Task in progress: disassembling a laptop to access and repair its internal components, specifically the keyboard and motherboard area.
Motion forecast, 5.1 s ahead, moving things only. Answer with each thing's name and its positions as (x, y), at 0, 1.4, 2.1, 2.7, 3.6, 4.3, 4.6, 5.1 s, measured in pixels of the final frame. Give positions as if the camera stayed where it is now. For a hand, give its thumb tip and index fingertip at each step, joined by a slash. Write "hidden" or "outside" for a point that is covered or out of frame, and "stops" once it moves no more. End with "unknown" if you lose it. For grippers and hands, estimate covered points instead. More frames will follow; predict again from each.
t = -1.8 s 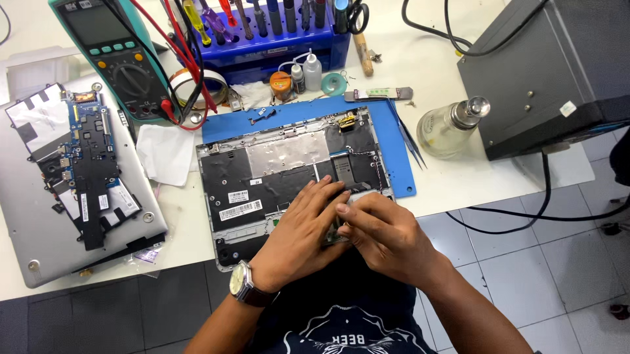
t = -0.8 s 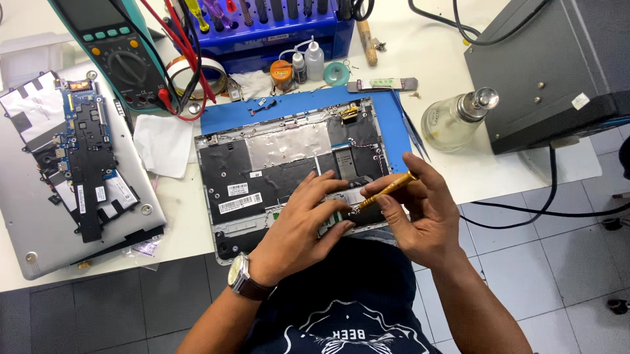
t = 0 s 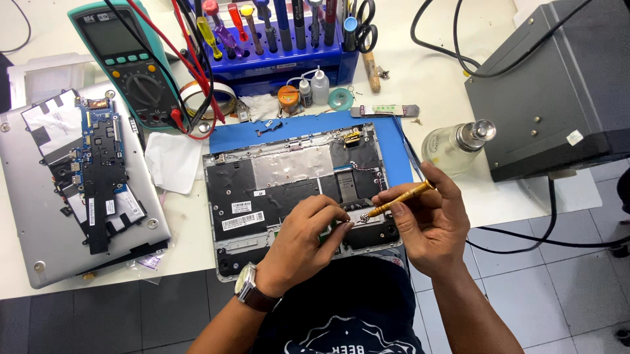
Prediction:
gold precision screwdriver: (398, 201) (370, 142) (422, 214) (433, 216) (421, 203) (410, 207) stops
left hand: (348, 224)/(348, 223) (286, 131)/(291, 133) (385, 258)/(393, 213) (381, 259)/(386, 215) (379, 258)/(392, 219) (381, 258)/(387, 214) stops
right hand: (394, 207)/(426, 164) (368, 146)/(393, 109) (413, 219)/(433, 193) (426, 217)/(451, 191) (413, 207)/(435, 181) (398, 212)/(408, 185) (402, 216)/(401, 193) (408, 211)/(405, 183)

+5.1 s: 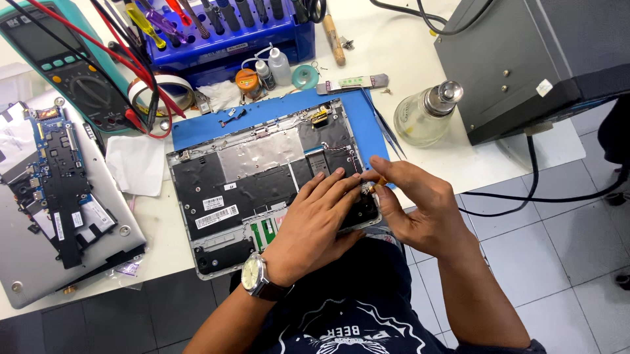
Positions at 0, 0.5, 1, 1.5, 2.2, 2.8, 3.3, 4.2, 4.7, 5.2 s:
gold precision screwdriver: (375, 183) (381, 183) (371, 183) (370, 184) (371, 183) (372, 183) (381, 181) (349, 133) (274, 97) (286, 95)
left hand: (358, 237)/(359, 191) (359, 238)/(361, 190) (358, 237)/(360, 189) (359, 236)/(361, 190) (360, 238)/(360, 192) (359, 233)/(359, 189) (353, 226)/(359, 189) (301, 173)/(306, 170) (248, 117)/(244, 121) (242, 110)/(243, 106)
right hand: (376, 186)/(366, 158) (375, 190)/(373, 158) (372, 181)/(367, 157) (373, 184)/(374, 156) (374, 189)/(366, 161) (375, 186)/(375, 160) (378, 188)/(382, 154) (341, 138)/(368, 89) (267, 97)/(274, 70) (282, 97)/(292, 62)

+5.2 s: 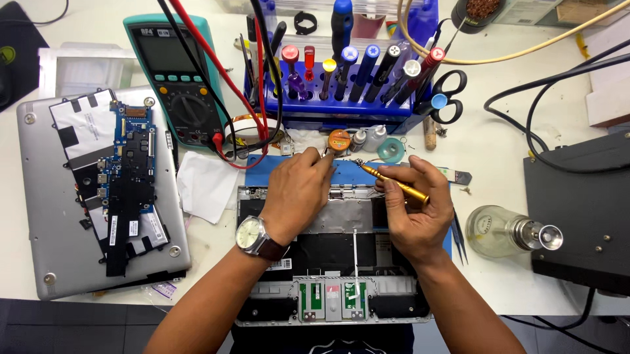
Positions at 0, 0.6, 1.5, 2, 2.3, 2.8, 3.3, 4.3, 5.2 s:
gold precision screwdriver: (394, 183) (328, 266) (304, 312) (298, 321) (301, 319) (285, 337) (279, 339) hidden (274, 342)
left hand: (333, 169)/(332, 163) (251, 265)/(260, 246) (291, 331)/(283, 300) (292, 330)/(284, 299) (292, 330)/(284, 299) (295, 329)/(282, 298) (291, 333)/(281, 297) (300, 326)/(291, 313) (284, 336)/(282, 327)
right hand: (388, 182)/(413, 156) (325, 272)/(327, 233) (304, 305)/(304, 282) (298, 311)/(292, 293) (302, 312)/(300, 291) (277, 328)/(272, 318) (286, 340)/(268, 332) (269, 353)/(255, 344) (287, 342)/(270, 332)

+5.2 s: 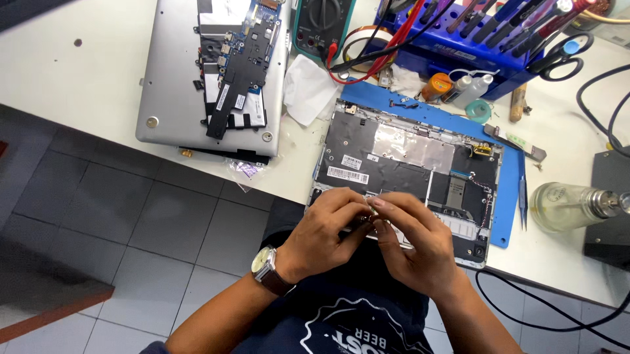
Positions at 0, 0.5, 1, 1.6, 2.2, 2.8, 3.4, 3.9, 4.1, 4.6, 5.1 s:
gold precision screwdriver: (372, 216) (367, 217) (364, 221) (374, 217) (377, 216) (400, 212) (490, 177) (498, 126) (500, 129) (494, 142) (387, 174)
left hand: (371, 223)/(372, 214) (368, 222)/(363, 215) (369, 225)/(361, 217) (364, 233)/(360, 208) (364, 232)/(358, 211) (363, 224)/(361, 219) (392, 157)/(387, 154) (425, 107)/(419, 112) (421, 110)/(418, 116) (388, 128)/(396, 114) (328, 208)/(324, 171)
right hand: (382, 222)/(375, 203) (371, 222)/(373, 205) (369, 225)/(365, 209) (374, 219)/(372, 195) (368, 221)/(376, 191) (384, 219)/(410, 182) (477, 175)/(542, 159) (491, 125)/(514, 122) (494, 128)/(518, 121) (490, 137)/(525, 123) (378, 182)/(417, 136)

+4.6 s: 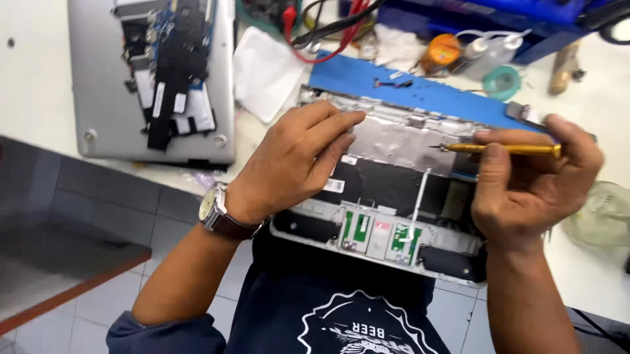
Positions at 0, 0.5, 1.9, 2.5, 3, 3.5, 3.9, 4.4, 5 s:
gold precision screwdriver: (500, 149) (340, 208) (265, 220) (261, 218) (257, 217) (246, 221) (237, 224) hidden hidden
left hand: (350, 137)/(361, 116) (289, 229)/(273, 194) (277, 217)/(266, 183) (280, 221)/(265, 184) (273, 227)/(272, 195) (257, 219)/(264, 200) (264, 217)/(270, 210) (279, 219)/(279, 201) (266, 216)/(271, 204)
right hand: (497, 141)/(549, 125) (335, 210)/(369, 167) (267, 220)/(260, 209) (245, 237)/(222, 227) (260, 224)/(225, 218) (268, 212)/(236, 207) (243, 223)/(219, 211) (244, 226)/(216, 217) (239, 224)/(212, 211)

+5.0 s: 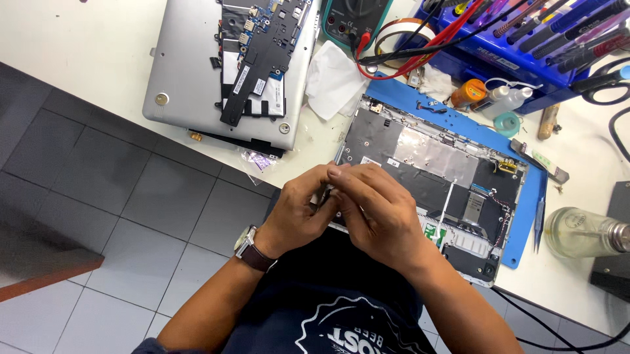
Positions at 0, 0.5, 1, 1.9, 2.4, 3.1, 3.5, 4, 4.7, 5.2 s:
gold precision screwdriver: hidden hidden hidden (341, 185) (353, 186) (546, 145) (559, 154) (568, 162) (566, 169) (436, 226)
left hand: (342, 192)/(349, 182) (346, 198)/(352, 183) (346, 209)/(351, 178) (342, 207)/(339, 185) (337, 205)/(337, 189) (440, 145)/(441, 146) (440, 125)/(436, 128) (442, 121)/(443, 125) (421, 198)/(425, 174) (382, 219)/(380, 209)
right hand: (336, 189)/(325, 170) (331, 191)/(320, 174) (340, 191)/(327, 175) (337, 193)/(339, 158) (346, 193)/(354, 156) (525, 148)/(601, 121) (544, 155)/(610, 140) (550, 162)/(621, 151) (555, 167)/outside (431, 237)/(431, 218)

